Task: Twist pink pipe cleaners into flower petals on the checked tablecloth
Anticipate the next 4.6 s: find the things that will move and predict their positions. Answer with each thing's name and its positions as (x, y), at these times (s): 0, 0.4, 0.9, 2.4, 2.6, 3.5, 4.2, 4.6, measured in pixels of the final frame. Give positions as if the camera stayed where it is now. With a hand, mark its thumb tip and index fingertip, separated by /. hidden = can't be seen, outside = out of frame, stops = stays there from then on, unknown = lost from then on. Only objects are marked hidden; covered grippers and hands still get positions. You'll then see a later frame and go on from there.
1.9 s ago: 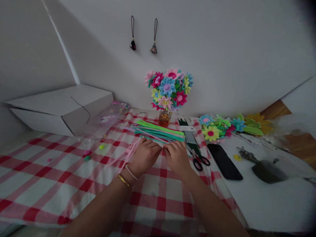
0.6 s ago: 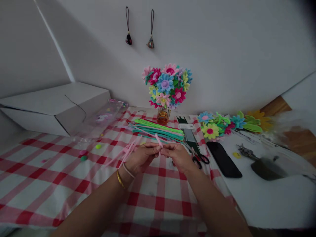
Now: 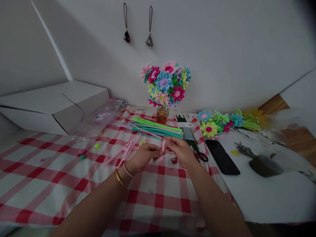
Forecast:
pink pipe cleaner petal: (163, 147) (158, 145) (158, 144) (158, 151) (159, 150) (159, 146) (158, 149) (160, 144)
left hand: (164, 153)/(163, 156) (158, 142)/(159, 145) (158, 142)/(159, 144) (158, 149)/(158, 154) (160, 149)/(161, 154) (159, 149)/(161, 150) (157, 149)/(155, 152) (159, 146)/(160, 146)
right hand: (167, 141)/(164, 142) (162, 146)/(162, 149) (161, 145)/(161, 147) (161, 153)/(160, 156) (162, 152)/(163, 157) (162, 145)/(164, 153) (162, 151)/(159, 150) (163, 145)/(160, 147)

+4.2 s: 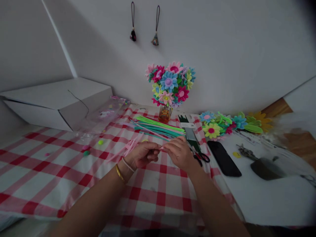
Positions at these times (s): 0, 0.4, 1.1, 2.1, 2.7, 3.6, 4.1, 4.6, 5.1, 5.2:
pink pipe cleaner petal: (161, 147) (163, 143) (161, 143) (160, 140) (160, 143) (158, 143) (158, 142) (159, 144) (160, 144) hidden
short pink pipe cleaner: hidden hidden hidden hidden hidden hidden (126, 156) (132, 146) (143, 136) (151, 140)
left hand: (161, 147)/(158, 150) (163, 145)/(163, 145) (160, 140)/(159, 145) (161, 142)/(163, 142) (159, 141)/(158, 144) (156, 137)/(156, 141) (136, 142)/(132, 143) (130, 148)/(131, 146) (139, 143)/(138, 146) (145, 146)/(143, 148)
right hand: (166, 149)/(162, 149) (166, 144)/(163, 146) (165, 144)/(163, 146) (167, 141)/(164, 144) (163, 145)/(162, 145) (162, 146)/(161, 147) (163, 144)/(160, 144) (163, 145)/(161, 144) stops

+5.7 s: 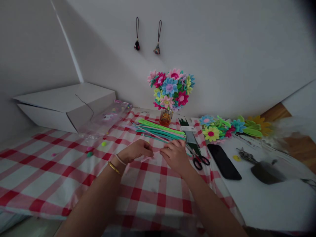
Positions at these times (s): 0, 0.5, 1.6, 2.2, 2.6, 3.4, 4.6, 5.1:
short pink pipe cleaner: (157, 151) (161, 154) (164, 160) (162, 154) (163, 153) (162, 150) (164, 146) (164, 147)
left hand: (153, 155)/(153, 156) (161, 155)/(162, 154) (161, 154)/(162, 155) (162, 154)/(162, 154) (164, 154)/(163, 153) (164, 150)/(165, 152) (163, 149)/(163, 150) (162, 150)/(162, 152)
right hand: (162, 151)/(160, 153) (165, 147)/(164, 147) (165, 154)/(163, 154) (165, 156)/(164, 159) (166, 152)/(167, 155) (165, 148)/(164, 148) (167, 145)/(165, 143) (169, 143)/(166, 143)

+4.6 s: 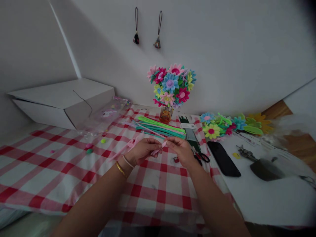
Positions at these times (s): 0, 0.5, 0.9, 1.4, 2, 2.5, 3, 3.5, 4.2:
short pink pipe cleaner: (164, 144) (164, 144) (161, 146) (161, 147) hidden hidden (164, 137) (162, 138) (168, 149)
left hand: (164, 146)/(164, 147) (163, 147)/(162, 150) (160, 147)/(160, 150) (160, 148)/(160, 150) (163, 148)/(162, 151) (162, 144)/(161, 147) (164, 143)/(167, 142) (164, 143)/(164, 142) (170, 153)/(170, 157)
right hand: (168, 142)/(165, 141) (170, 140)/(166, 140) (163, 147)/(161, 147) (165, 147)/(163, 147) (165, 146)/(166, 147) (167, 145)/(166, 145) stops

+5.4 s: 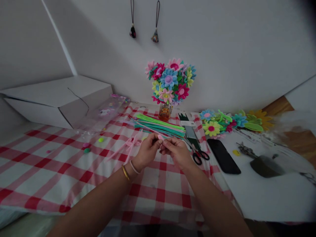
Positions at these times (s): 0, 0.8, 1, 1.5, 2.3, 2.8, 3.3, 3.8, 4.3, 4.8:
short pink pipe cleaner: (161, 138) (160, 142) (161, 143) (161, 143) (161, 141) (157, 137) (160, 138) (158, 136) (164, 143) (166, 144)
left hand: (163, 140)/(162, 142) (161, 141)/(160, 145) (162, 141)/(159, 146) (163, 142)/(160, 146) (160, 139)/(157, 145) (160, 138)/(159, 142) (163, 141)/(162, 144) (161, 137)/(161, 140) (167, 146)/(166, 148) (167, 148)/(166, 147)
right hand: (165, 141)/(163, 144) (161, 148)/(160, 147) (163, 147)/(162, 148) (164, 148)/(163, 151) (163, 144)/(161, 146) (163, 143)/(160, 146) (164, 144)/(163, 148) (170, 138)/(169, 136) (167, 141)/(165, 142) (169, 140)/(168, 144)

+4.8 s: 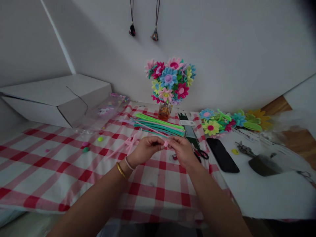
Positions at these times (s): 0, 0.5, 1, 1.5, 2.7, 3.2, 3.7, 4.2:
left hand: (167, 147)/(166, 146) (166, 147)/(164, 148) (165, 146)/(165, 149) (166, 146)/(166, 146) (164, 144)/(164, 147) (165, 145)/(165, 146) (169, 151)/(167, 151) (163, 140)/(164, 143)
right hand: (169, 139)/(168, 143) (166, 141)/(168, 146) (168, 139)/(170, 145) (169, 139)/(168, 141) (165, 146)/(165, 140) (169, 141)/(168, 142) (168, 141)/(172, 147) (167, 143)/(167, 148)

